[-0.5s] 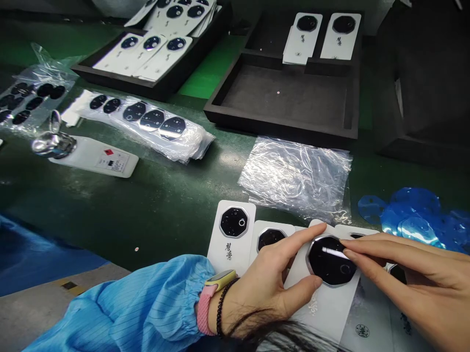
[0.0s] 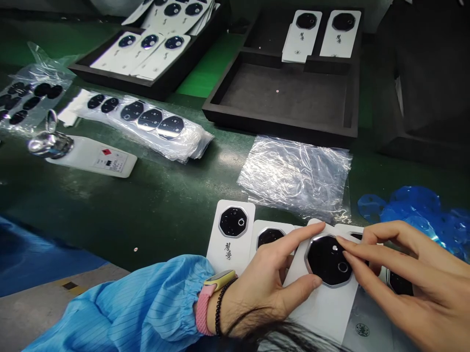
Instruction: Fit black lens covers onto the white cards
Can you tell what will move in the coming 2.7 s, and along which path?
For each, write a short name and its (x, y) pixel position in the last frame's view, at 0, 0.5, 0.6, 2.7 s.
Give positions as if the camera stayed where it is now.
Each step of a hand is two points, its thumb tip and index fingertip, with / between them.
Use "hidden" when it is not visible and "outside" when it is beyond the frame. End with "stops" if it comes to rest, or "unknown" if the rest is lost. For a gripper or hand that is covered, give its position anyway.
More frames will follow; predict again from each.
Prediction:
white card with calligraphy: (319, 290) (319, 291) (319, 291) outside
black octagonal lens cover: (330, 260) (329, 258) (328, 258) outside
left hand: (320, 278)/(325, 223) (321, 284)/(306, 203) (320, 279)/(304, 200) outside

